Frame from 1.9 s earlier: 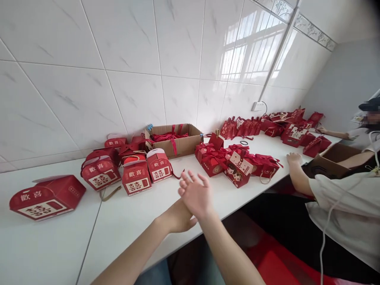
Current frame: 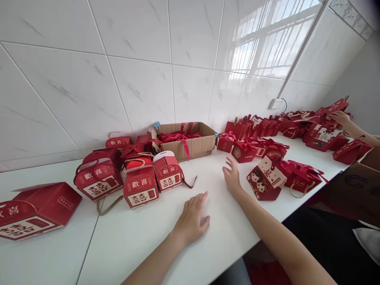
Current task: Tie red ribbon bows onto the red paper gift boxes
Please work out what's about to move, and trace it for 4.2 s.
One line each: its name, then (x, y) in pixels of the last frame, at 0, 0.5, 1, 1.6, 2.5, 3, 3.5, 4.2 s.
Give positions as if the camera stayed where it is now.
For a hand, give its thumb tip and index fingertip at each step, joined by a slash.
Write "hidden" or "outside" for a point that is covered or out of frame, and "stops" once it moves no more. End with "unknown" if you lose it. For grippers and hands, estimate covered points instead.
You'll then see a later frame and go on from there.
red gift box with cartoon couple and tag: (265, 179) (264, 177) (246, 153) (256, 146) (229, 132) (230, 126) stops
small red gift box with bow: (226, 143) (226, 143) (226, 143) (222, 133) (223, 146) (223, 147) (227, 149) (219, 132)
red gift box with gold emblem and bow: (242, 151) (242, 151) (242, 151) (239, 138) (238, 163) (235, 162) (235, 161) (224, 139)
left hand: (206, 217)/(208, 193) (207, 217)/(209, 193) (206, 214)/(206, 191) (244, 130)/(232, 128) (249, 173)/(243, 159) (249, 167)/(241, 154) (241, 176)/(219, 149) (226, 149)/(219, 146)
right hand: (227, 166)/(230, 157) (259, 184)/(274, 182) (242, 159)/(251, 160) (254, 153)/(263, 152) (228, 139)/(233, 138) (242, 140)/(238, 141) (263, 161)/(262, 157) (291, 165)/(286, 157)

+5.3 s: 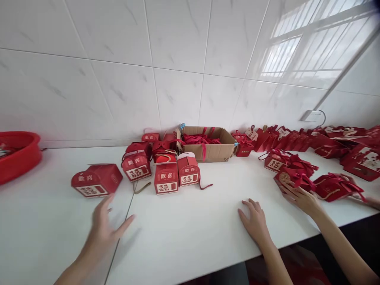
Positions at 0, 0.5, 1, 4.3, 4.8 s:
red gift box with cream label and bow: (276, 162) (276, 162) (276, 162) hidden (249, 154)
red hexagonal gift box with bow: (289, 180) (289, 180) (289, 180) hidden (266, 156)
red double-happiness gable box: (166, 177) (170, 176) (177, 179) (176, 176) (178, 179)
red double-happiness gable box with white flap: (188, 169) (190, 168) (198, 172) stops
left hand: (129, 211)/(113, 192) (175, 186)/(164, 169) (178, 189)/(167, 169) (177, 183)/(165, 169) (177, 189)/(166, 170)
right hand: (241, 209)/(242, 203) (217, 182)/(218, 167) (255, 173)/(255, 168) unknown

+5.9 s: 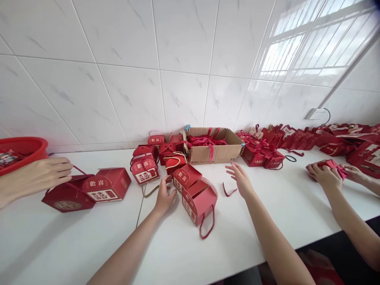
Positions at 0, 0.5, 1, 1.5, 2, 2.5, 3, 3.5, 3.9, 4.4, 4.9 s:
red double-happiness gable box: (186, 179) (187, 180) (188, 183) (199, 173) (206, 170) stops
red double-happiness gable box with white flap: (200, 201) (200, 201) (200, 201) (200, 201) (200, 201) (197, 208) (197, 212) (197, 213) (198, 214) (199, 217) (204, 219)
red satin ribbon: hidden hidden (250, 193) (271, 235) (282, 284) (276, 263) (233, 241) (229, 241) (227, 243) (230, 236) (226, 230)
left hand: (176, 189)/(172, 176) (174, 190)/(172, 177) (183, 201)/(178, 197) (186, 195)/(190, 185) (190, 183)/(194, 176) (200, 217)/(189, 190) (187, 209)/(184, 190) (187, 208)/(184, 191) (187, 209)/(184, 191) (187, 209)/(183, 190) (195, 213)/(205, 209)

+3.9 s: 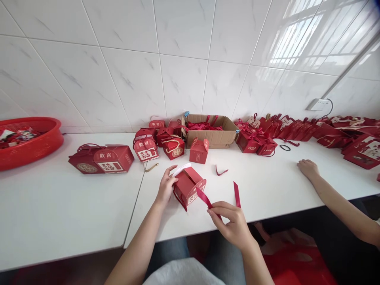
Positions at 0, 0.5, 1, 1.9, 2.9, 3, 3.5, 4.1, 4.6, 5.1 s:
red satin ribbon: (207, 201) (210, 197) (206, 192) (201, 169) (202, 187) (202, 187) (203, 189) (190, 177) (189, 176) (199, 175)
left hand: (178, 178)/(177, 166) (178, 179)/(177, 165) (184, 182)/(193, 180) (204, 146)/(201, 151) (183, 168)/(179, 164) (183, 168)/(180, 164) (183, 168)/(181, 166) (160, 134)/(161, 138) (140, 122)/(146, 130) (154, 131)/(155, 137)
right hand: (213, 213)/(208, 217) (213, 206)/(209, 211) (206, 192)/(205, 201) (207, 155)/(202, 146) (191, 169)/(197, 178) (191, 169)/(198, 179) (187, 169)/(193, 178) (204, 164)/(205, 168) (211, 194)/(202, 202) (233, 163)/(227, 162)

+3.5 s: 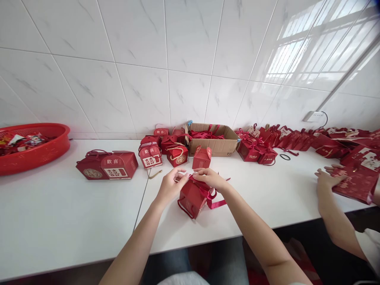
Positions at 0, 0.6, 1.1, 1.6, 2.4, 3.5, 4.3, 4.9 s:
red satin ribbon: (209, 196) (197, 183) (196, 182) (207, 181) (208, 183) (213, 184) (223, 182) (216, 181)
left hand: (189, 174)/(187, 173) (170, 142)/(170, 146) (156, 132)/(161, 138) (167, 139)/(168, 145) (191, 139)/(187, 127) (210, 167)/(205, 160) (200, 192)/(211, 173) (213, 145)/(223, 140)
right hand: (193, 176)/(199, 185) (210, 171)/(210, 175) (216, 201)/(206, 210) (238, 171)/(232, 170) (224, 156)/(221, 160) (228, 150)/(221, 153) (247, 156)/(239, 159) (216, 154)/(211, 155)

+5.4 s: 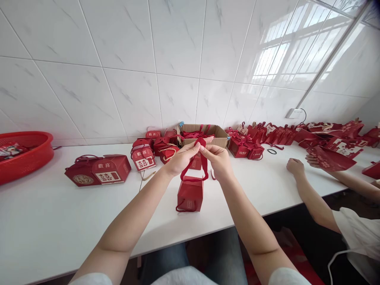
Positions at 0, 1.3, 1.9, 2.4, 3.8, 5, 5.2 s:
red double-happiness gable box with white flap: (190, 195) (192, 192) (198, 192) (199, 195) (198, 201) stops
red satin ribbon: (204, 168) (196, 158) (200, 160) (195, 162) (192, 177) (184, 185) (183, 183)
left hand: (202, 143)/(214, 138) (205, 188)/(180, 175) (198, 190)/(194, 185) (200, 194)/(200, 197) (185, 179)/(184, 184) (188, 170)/(187, 170) (186, 168)/(185, 169)
right hand: (200, 147)/(198, 148) (199, 146)/(197, 150) (204, 141)/(203, 146) (196, 143)/(195, 145) (197, 166)/(197, 169) (189, 170)/(185, 177) (190, 169)/(186, 175)

